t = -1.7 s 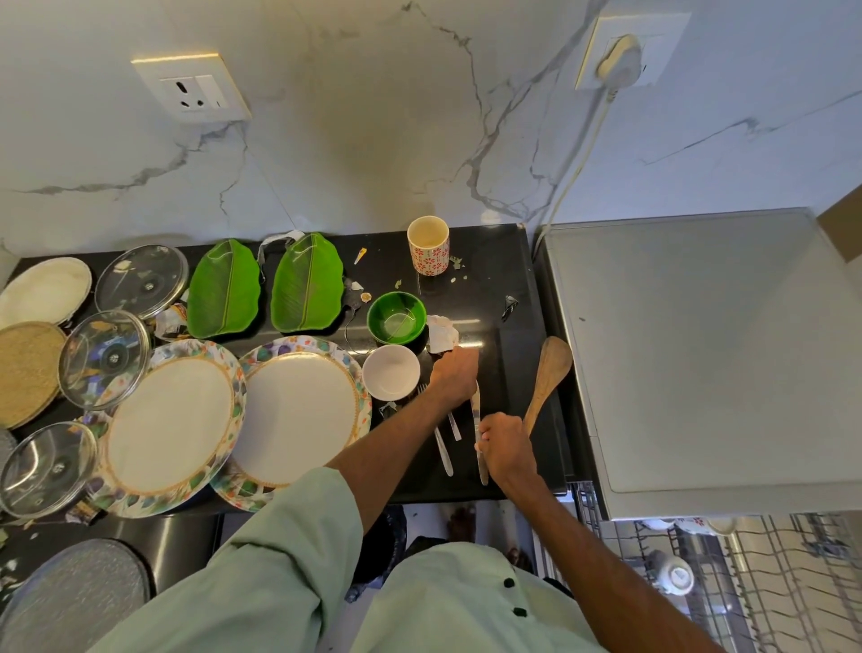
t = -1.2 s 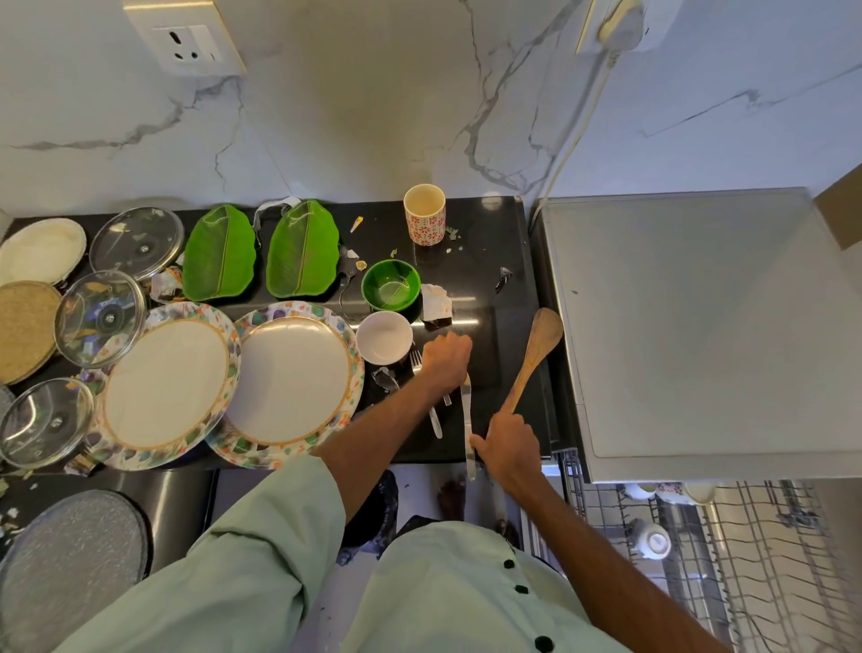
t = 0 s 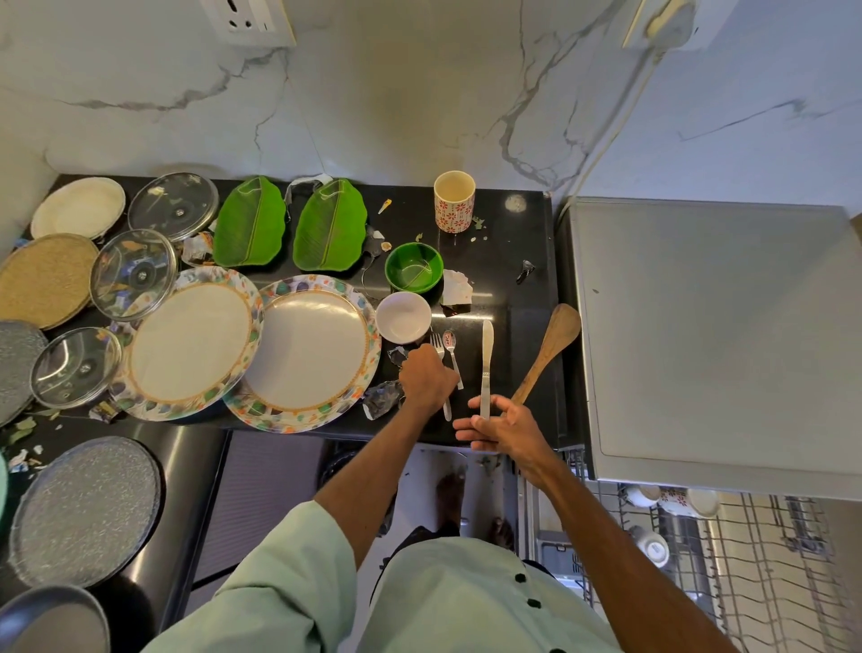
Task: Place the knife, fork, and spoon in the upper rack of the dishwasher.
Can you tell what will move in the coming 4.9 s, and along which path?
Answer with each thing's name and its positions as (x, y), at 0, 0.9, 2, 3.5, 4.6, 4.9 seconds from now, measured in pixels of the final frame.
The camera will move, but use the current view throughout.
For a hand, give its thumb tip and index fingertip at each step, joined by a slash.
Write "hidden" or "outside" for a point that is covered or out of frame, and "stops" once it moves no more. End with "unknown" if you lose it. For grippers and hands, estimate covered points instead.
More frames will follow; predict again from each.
steel table knife: (486, 372) (465, 336) (658, 410) outside outside outside
steel fork: (443, 377) (429, 383) (565, 424) (644, 625) (640, 610) hidden
small steel spoon: (454, 359) (449, 353) (634, 424) outside outside (726, 652)
left hand: (450, 372)/(436, 365) (426, 366)/(421, 378) (586, 411)/(582, 419) (667, 631)/(659, 631) (658, 631)/(648, 606) (705, 652)/(704, 652)
right hand: (473, 418)/(470, 403) (443, 358)/(456, 357) (621, 420)/(623, 428) outside outside (707, 651)/(708, 649)

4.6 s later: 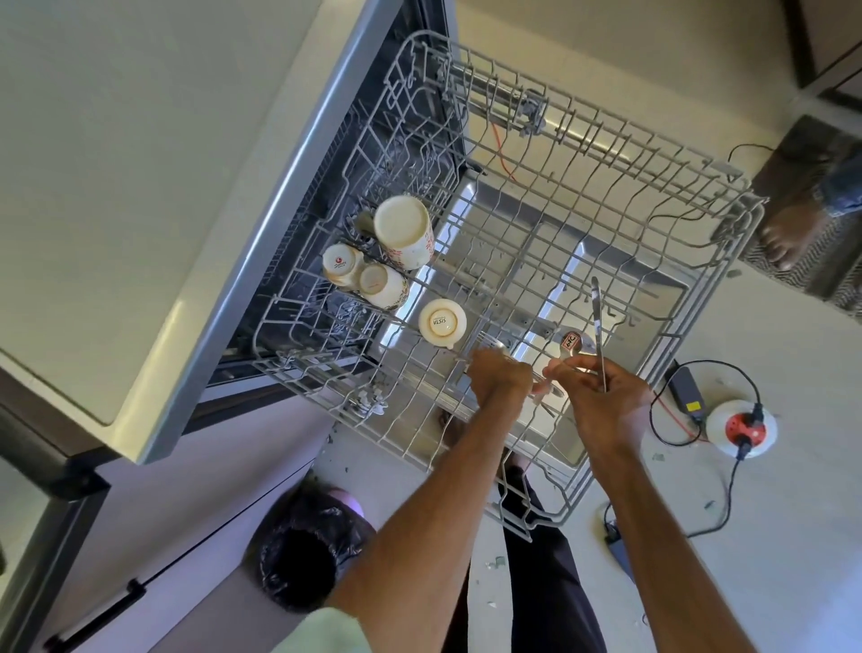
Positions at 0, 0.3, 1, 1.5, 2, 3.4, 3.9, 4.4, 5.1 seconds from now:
steel table knife: (599, 337) (579, 331) (514, 378) (516, 377) (529, 384) (529, 384) hidden hidden hidden
steel fork: (519, 361) hidden hidden hidden hidden (496, 355) (496, 355) hidden hidden
small steel spoon: (563, 357) (544, 350) (472, 370) (476, 370) (495, 366) (541, 366) (536, 366) hidden hidden
left hand: (530, 373)/(508, 361) (539, 371)/(543, 366) (484, 393)/(485, 385) (486, 399)/(489, 393) (504, 382)/(501, 377) (503, 389)/(509, 385) (493, 389)/(500, 383) (244, 423)/(259, 416) outside
right hand: (555, 363)/(563, 361) (545, 361)/(545, 356) (545, 391)/(529, 397) (534, 392)/(524, 382) (512, 400)/(505, 399) (583, 391)/(566, 383) (559, 400)/(553, 382) (338, 338)/(304, 326) outside

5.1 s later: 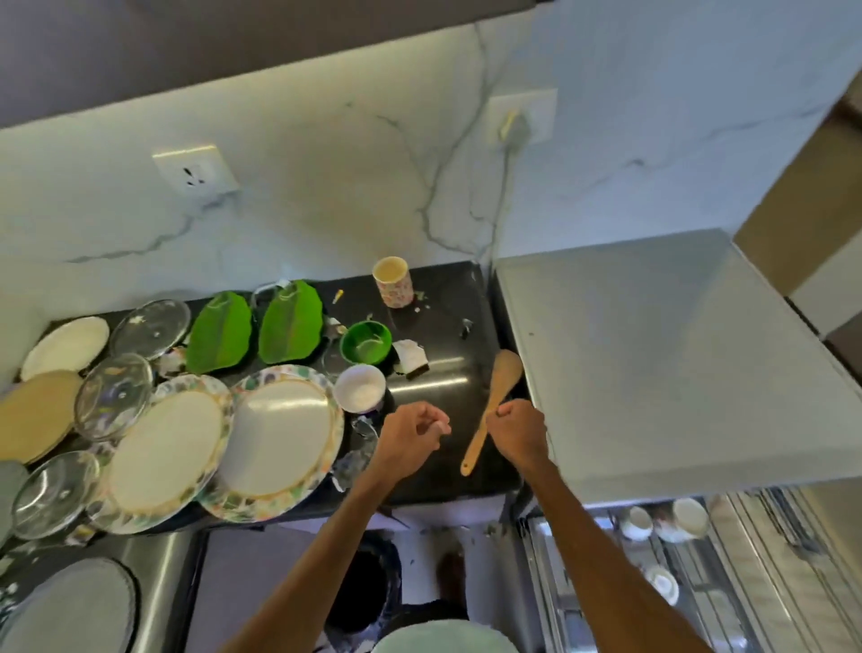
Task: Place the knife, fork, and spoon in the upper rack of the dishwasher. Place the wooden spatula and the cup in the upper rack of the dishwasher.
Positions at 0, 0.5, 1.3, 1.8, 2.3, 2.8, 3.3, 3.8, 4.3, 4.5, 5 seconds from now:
wooden spatula: (490, 408) (491, 400) (442, 374) (440, 380) (460, 363) (511, 369) (673, 470) outside (744, 641) (732, 635) (721, 628)
cream cup with red pattern: (393, 283) (393, 283) (393, 283) (393, 283) (394, 281) (425, 292) (619, 399) (780, 612) (704, 568) (699, 564) (694, 575)
left hand: (440, 425)/(445, 426) (395, 405)/(400, 407) (397, 392)/(403, 393) (359, 362)/(353, 344) (395, 304)/(386, 276) (423, 295)/(417, 294) (622, 424)/(608, 406) (805, 649)/(777, 633) (727, 597)/(710, 589) (723, 591)/(704, 580) (712, 596)/(689, 587)
right hand: (488, 414)/(495, 424) (470, 411)/(494, 399) (430, 391)/(431, 381) (434, 400)/(434, 386) (451, 383)/(453, 369) (500, 389)/(504, 387) (661, 504)/(667, 497) outside outside outside/(740, 642) outside

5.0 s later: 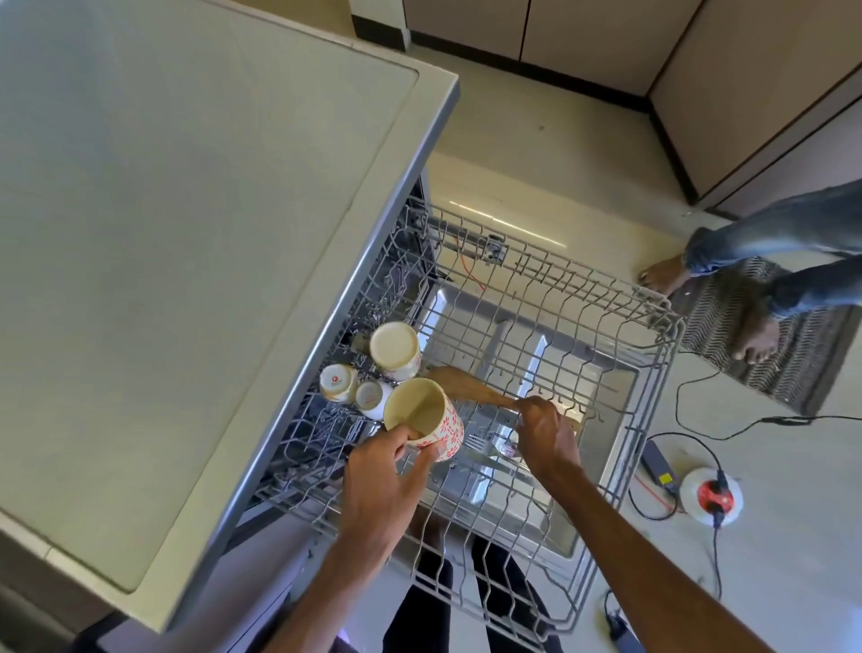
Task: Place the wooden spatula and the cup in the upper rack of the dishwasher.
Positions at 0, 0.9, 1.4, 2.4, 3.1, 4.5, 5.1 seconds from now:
wooden spatula: (501, 400) (500, 401) (496, 406) (527, 354) (542, 356) stops
cream cup with red pattern: (424, 419) (443, 419) (433, 419) (428, 413) (477, 384) (439, 382) (435, 390)
left hand: (438, 441)/(423, 447) (457, 442)/(445, 427) (448, 443)/(436, 428) (443, 435)/(432, 424) (406, 406)/(399, 380) (377, 459)/(388, 447) outside
right hand: (528, 437)/(522, 416) (520, 421)/(514, 405) (514, 414)/(512, 403) (526, 354)/(529, 339) (466, 401)/(493, 353) (421, 407)/(425, 382) outside

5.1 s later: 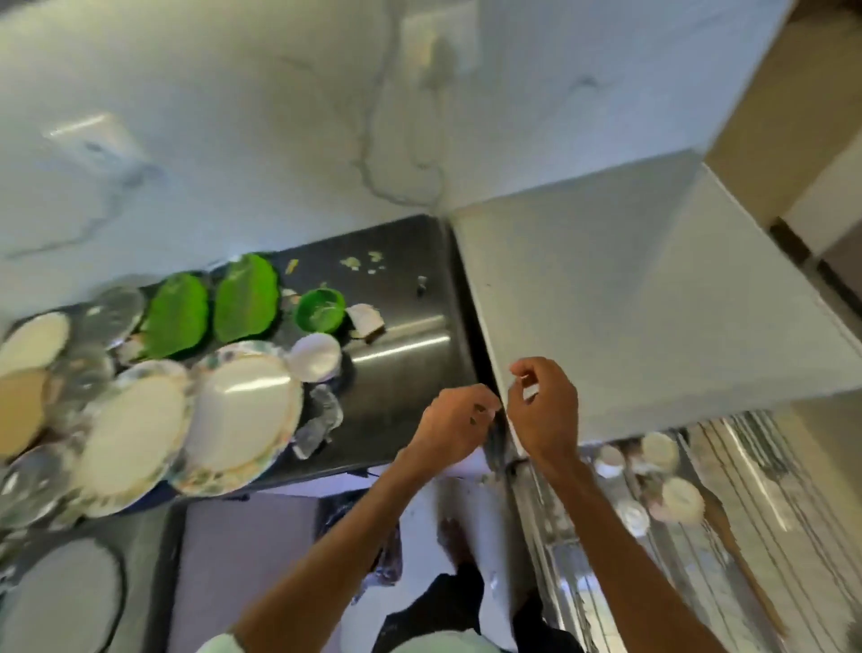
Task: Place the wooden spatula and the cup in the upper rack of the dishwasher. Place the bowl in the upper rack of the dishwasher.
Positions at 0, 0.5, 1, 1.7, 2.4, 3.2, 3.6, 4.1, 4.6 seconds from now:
white floral bowl: (314, 358) (314, 358) (313, 356) (264, 342) (315, 359) (623, 438) (711, 498) (711, 434) (703, 424)
green bowl: (319, 311) (319, 311) (319, 311) (315, 308) (371, 340) (709, 479) (791, 549) (749, 484) (749, 479)
left hand: (482, 415)/(498, 411) (327, 398)/(335, 395) (311, 377)/(293, 357) (256, 339)/(248, 356) (288, 353)/(290, 347) (664, 443)/(638, 432) (765, 528)/(726, 483) (746, 467)/(723, 420) (725, 443)/(710, 402)
right hand: (521, 385)/(515, 371) (372, 380)/(370, 371) (358, 368)/(358, 352) (321, 342)/(317, 307) (368, 327)/(374, 339) (764, 476)/(705, 455) (813, 544)/(787, 534) (753, 468)/(766, 490) (714, 467)/(778, 481)

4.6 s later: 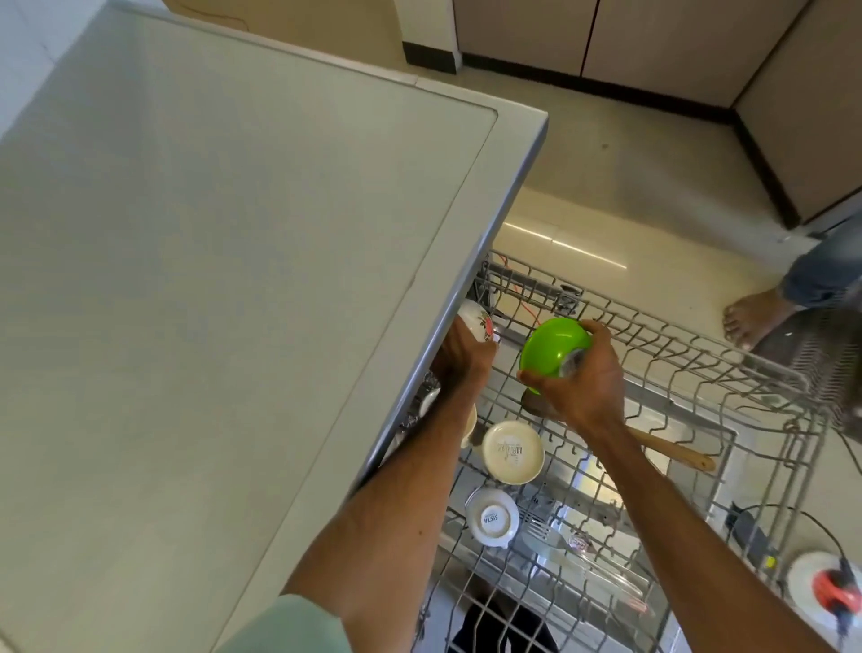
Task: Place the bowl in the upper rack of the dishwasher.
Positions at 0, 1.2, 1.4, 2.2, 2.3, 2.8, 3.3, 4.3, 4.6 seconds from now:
wooden spatula: (626, 434) (626, 434) (613, 424) (647, 446) stops
green bowl: (555, 353) (537, 340) (537, 340) (537, 340) (537, 340) (553, 346) (545, 364) (533, 370) (533, 370)
left hand: (500, 339)/(450, 303) (513, 383)/(496, 331) (521, 385)/(511, 341) (523, 387)/(517, 352) (535, 371)/(518, 330) (574, 368)/(526, 307) (560, 403)/(524, 328) (482, 649)/(494, 612) outside
right hand: (515, 379)/(579, 325) (606, 425)/(608, 398) (618, 446)/(613, 422) (669, 464)/(664, 447) (672, 464)/(665, 442) (636, 455)/(629, 440) (615, 460)/(607, 440) (558, 595)/(544, 575) outside

